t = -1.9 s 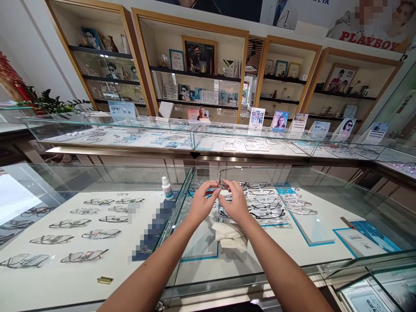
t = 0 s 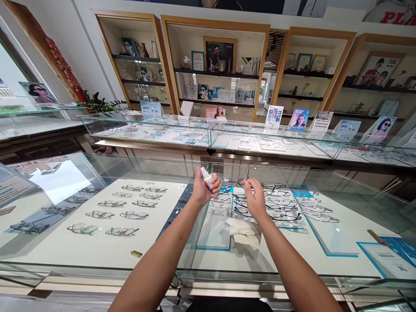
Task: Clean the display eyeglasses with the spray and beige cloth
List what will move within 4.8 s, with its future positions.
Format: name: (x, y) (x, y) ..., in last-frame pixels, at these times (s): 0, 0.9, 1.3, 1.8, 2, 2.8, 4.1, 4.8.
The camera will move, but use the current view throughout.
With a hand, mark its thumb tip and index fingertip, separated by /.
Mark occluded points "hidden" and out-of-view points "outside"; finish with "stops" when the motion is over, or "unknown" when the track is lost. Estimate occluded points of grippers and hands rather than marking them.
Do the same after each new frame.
thin-framed eyeglasses: (245, 182) (232, 190) (244, 174) (247, 176) (248, 175) (250, 174) (253, 171) (242, 180)
small white spray bottle: (207, 179) (222, 187) (231, 190) (202, 176) (186, 181) stops
beige cleaning cloth: (244, 232) (244, 232) (244, 232) (244, 232) (244, 232) (244, 232) (224, 185) (223, 179)
left hand: (198, 165)/(210, 182) (224, 178)/(225, 192) (233, 186)/(227, 199) (209, 174)/(206, 175) (194, 179)/(189, 179) (194, 176)/(178, 172) (222, 176)/(227, 179) (229, 180)/(223, 181)
right hand: (247, 182)/(241, 186) (234, 189)/(228, 197) (244, 182)/(238, 188) (247, 181)/(242, 186) (248, 180)/(243, 184) (251, 179)/(246, 182) (252, 178)/(247, 182) (237, 186)/(234, 192)

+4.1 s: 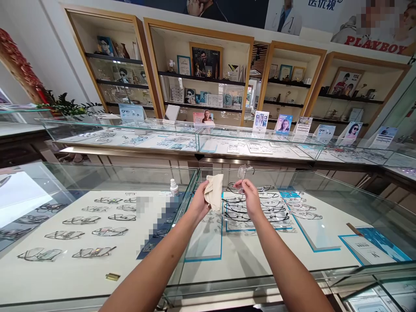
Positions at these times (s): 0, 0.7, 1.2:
thin-framed eyeglasses: (242, 175) (231, 184) (226, 186)
right hand: (242, 182)/(237, 186) (227, 191)/(224, 197) (226, 192)/(223, 198)

